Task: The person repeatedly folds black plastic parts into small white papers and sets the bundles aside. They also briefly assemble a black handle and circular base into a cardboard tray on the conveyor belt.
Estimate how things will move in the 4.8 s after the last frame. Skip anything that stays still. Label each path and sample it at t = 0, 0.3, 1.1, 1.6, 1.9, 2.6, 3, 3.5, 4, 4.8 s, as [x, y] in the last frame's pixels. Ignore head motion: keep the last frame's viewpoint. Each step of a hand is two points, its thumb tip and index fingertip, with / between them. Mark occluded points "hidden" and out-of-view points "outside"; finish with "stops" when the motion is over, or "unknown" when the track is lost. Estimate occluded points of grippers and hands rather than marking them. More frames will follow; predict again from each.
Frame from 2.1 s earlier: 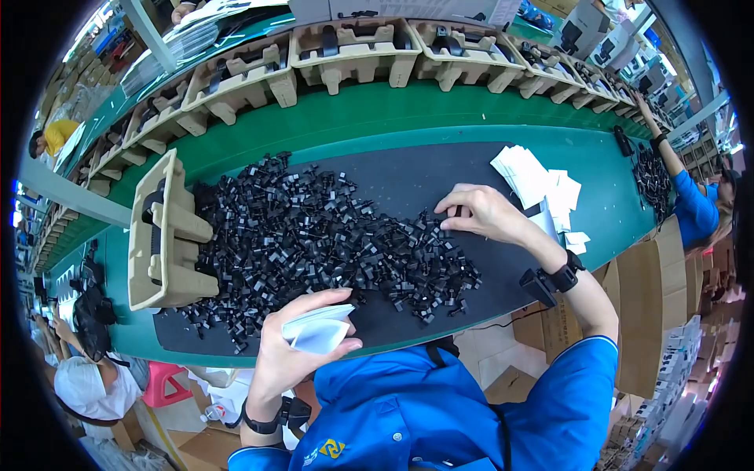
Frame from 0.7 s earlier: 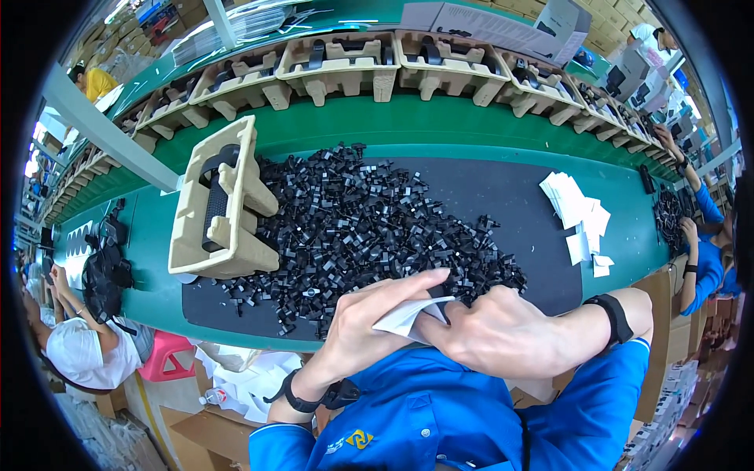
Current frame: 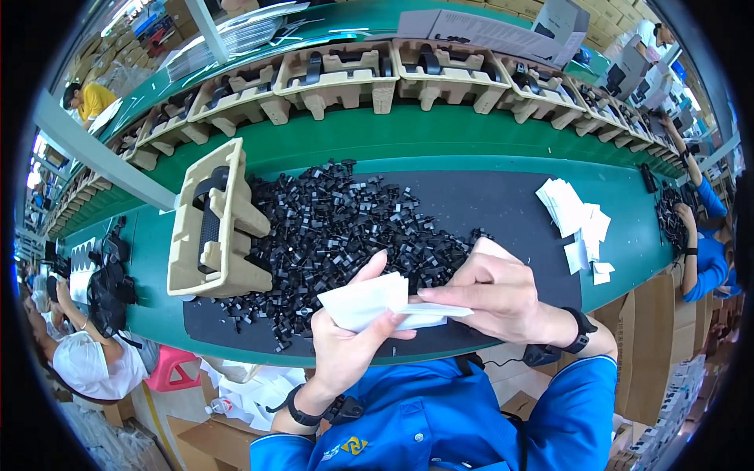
stack of small white paper sleeves: [359, 299] [368, 280] [370, 279] [281, 270] [281, 263] [320, 237] [338, 281] [328, 296] [318, 290] [345, 282]
small white paper sleeve: [429, 313] [423, 306] [454, 282] [496, 74] hidden hidden hidden hidden hidden hidden
small white paper sleeve: hidden hidden hidden hidden hidden hidden [342, 292] [334, 310] [321, 306] [344, 295]
left hand: [403, 313]/[374, 255] [394, 291]/[381, 246] [387, 290]/[384, 254] [300, 265]/[304, 255] [291, 256]/[296, 244] [340, 257]/[354, 232] [363, 297]/[372, 268] [355, 318]/[354, 279] [349, 320]/[344, 269] [367, 308]/[353, 240]
right hand: [443, 308]/[427, 290] [466, 293]/[432, 295] [462, 272]/[469, 261] [497, 76]/[505, 76] [480, 73]/[488, 66] [359, 274]/[319, 232] [384, 311]/[360, 285] [403, 262]/[369, 262] [402, 199]/[383, 191] [385, 310]/[376, 297]

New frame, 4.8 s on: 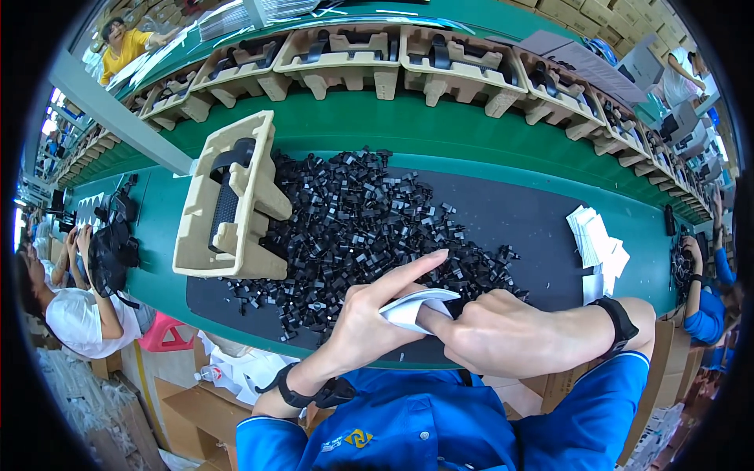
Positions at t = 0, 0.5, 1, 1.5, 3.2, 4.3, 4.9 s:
stack of small white paper sleeves: [415, 299] [368, 290] [391, 268] [399, 269] [373, 261] [385, 280] [373, 297]
small white paper sleeve: [412, 314] [426, 290] [438, 298] [440, 292] hidden hidden hidden
left hand: [432, 329]/[433, 254] [427, 314]/[381, 225] [420, 286]/[394, 221] [448, 299]/[411, 217] [387, 267]/[403, 243] [399, 290]/[416, 272] [393, 312]/[404, 288]
right hand: [457, 337]/[447, 321] [460, 312]/[448, 274] [479, 291]/[452, 278] [468, 299]/[462, 275] [391, 300]/[363, 233] [398, 304]/[388, 256] [414, 332]/[400, 310]

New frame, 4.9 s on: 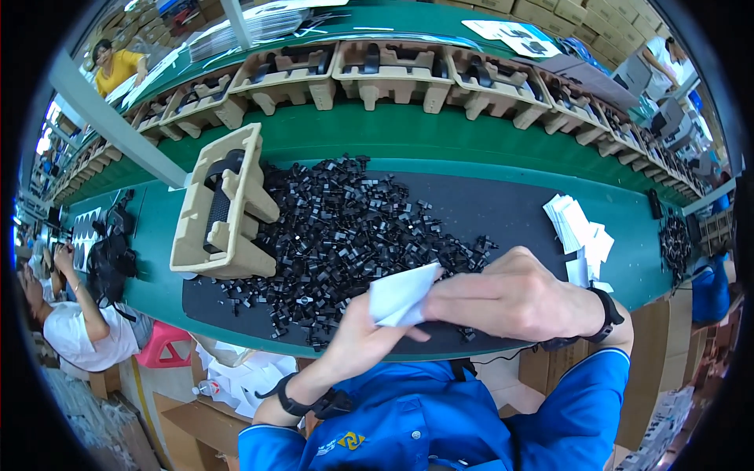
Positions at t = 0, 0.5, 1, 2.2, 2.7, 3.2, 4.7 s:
stack of small white paper sleeves: [401, 293] [378, 305] [386, 277] [371, 298] [334, 270] [355, 240] [117, 339]
small white paper sleeve: [408, 311] [384, 317] [397, 286] [392, 307] [381, 265] [402, 250] [483, 76]
left hand: [423, 311]/[432, 285] [409, 337]/[414, 300] [409, 301]/[407, 266] [408, 308]/[393, 229] [390, 292]/[335, 212] [390, 251]/[365, 203] [120, 325]/[120, 308]
right hand: [453, 325]/[436, 300] [486, 287]/[465, 271] [493, 240]/[491, 231] [429, 318]/[406, 299] [407, 296]/[393, 261] [419, 252]/[404, 224] [482, 66]/[490, 67]

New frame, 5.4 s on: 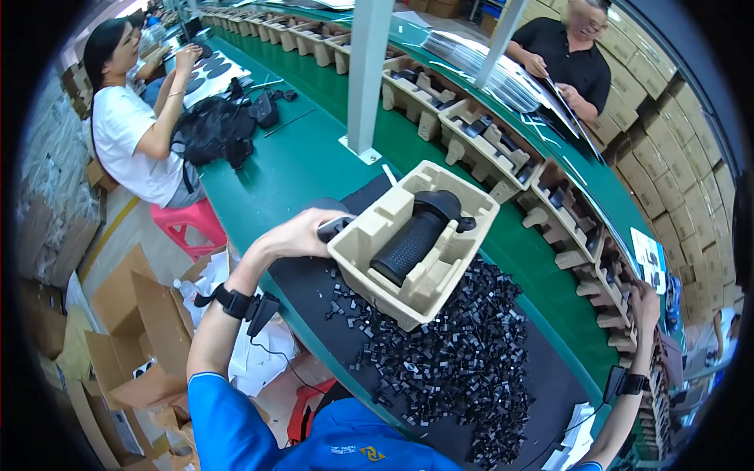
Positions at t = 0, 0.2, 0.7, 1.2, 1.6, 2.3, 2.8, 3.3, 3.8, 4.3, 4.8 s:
stack of small white paper sleeves: [330, 228] [330, 221] [393, 174] [434, 245] [384, 167] [583, 344] [602, 275] [603, 262] [586, 282] [580, 287] [576, 288]
beige pulp tray with black microphone: [415, 241] [415, 241] [415, 241] [423, 230] [425, 209] [610, 329] [627, 338] stops
black circular base with arm: [337, 225] [341, 212] [390, 166] [642, 302] [660, 365] [649, 404] [653, 347] [635, 318] [600, 308] [586, 304] [598, 303]
left hand: [346, 245]/[358, 221] [345, 238]/[353, 217] [485, 197]/[459, 104] [423, 270]/[449, 223] [389, 186]/[435, 154] [575, 331]/[598, 340] [595, 295]/[624, 275] [611, 286]/[601, 274] [592, 302]/[591, 279] [580, 319]/[588, 285] [579, 319]/[585, 284]
right hand: [636, 285]/[639, 280] [624, 273]/[627, 263] [376, 295]/[436, 213] [652, 322]/[640, 303] [663, 379]/[657, 363] [649, 410]/[646, 404] [658, 353]/[663, 338] [649, 312]/[645, 302] [612, 314]/[610, 298] [598, 321]/[604, 302] [617, 308]/[622, 293]

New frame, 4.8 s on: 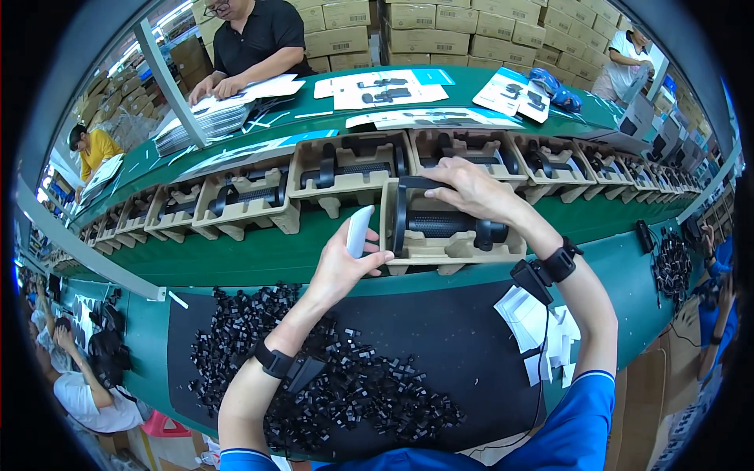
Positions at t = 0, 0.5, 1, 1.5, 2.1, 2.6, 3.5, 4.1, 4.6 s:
stack of small white paper sleeves: [358, 231] [362, 231] [365, 230] [370, 234] [353, 234] [315, 234] [341, 243] [335, 242] [351, 226]
beige pulp tray with black microphone: [452, 224] [449, 226] [451, 224] [452, 229] [442, 233] [475, 245] [408, 247] [402, 243] [426, 234]
black circular base with arm: [409, 210] [407, 200] [415, 222] [407, 237] [405, 240] [437, 205] [456, 226] [443, 223] [461, 223]
left hand: [391, 254]/[373, 212] [389, 247]/[377, 217] [388, 243]/[381, 217] [389, 247]/[385, 223] [379, 246]/[369, 222] [344, 238]/[345, 214] [364, 264]/[349, 222] [349, 262]/[342, 220] [369, 238]/[357, 202]
right hand: [434, 192]/[426, 172] [439, 228]/[429, 205] [443, 252]/[428, 233] [431, 268]/[418, 251] [441, 197]/[445, 185] [492, 211]/[485, 194] [477, 237]/[486, 229] [464, 242]/[467, 217] [492, 247]/[496, 237]

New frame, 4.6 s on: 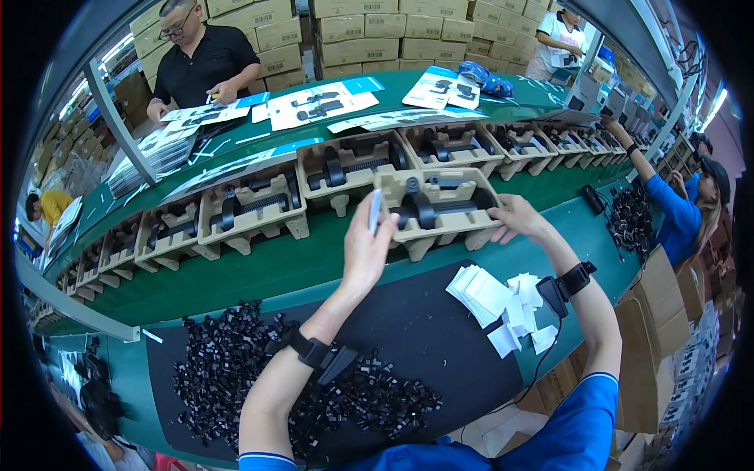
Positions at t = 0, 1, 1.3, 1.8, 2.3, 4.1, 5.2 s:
stack of small white paper sleeves: [375, 212] [191, 355] [169, 387] [185, 378] [184, 369] [166, 371] [162, 368]
beige pulp tray with black microphone: [438, 208] [452, 199] stops
black circular base with arm: [469, 192] [488, 184] [488, 184] [488, 184] hidden hidden hidden
folded white paper packet: [544, 339] [544, 339] [544, 339] [524, 377] [496, 178] [399, 140] hidden
left hand: [395, 219]/[376, 190] [224, 369]/[223, 327] [186, 388]/[182, 352] [204, 382]/[201, 349] [204, 369]/[197, 338] [176, 369]/[171, 345] [173, 365]/[169, 346]
right hand: [490, 211]/[488, 205] [526, 290]/[530, 279] [537, 346]/[546, 340] [525, 364]/[533, 355] [499, 181]/[508, 183] [410, 144]/[420, 141] [423, 150]/[416, 137]

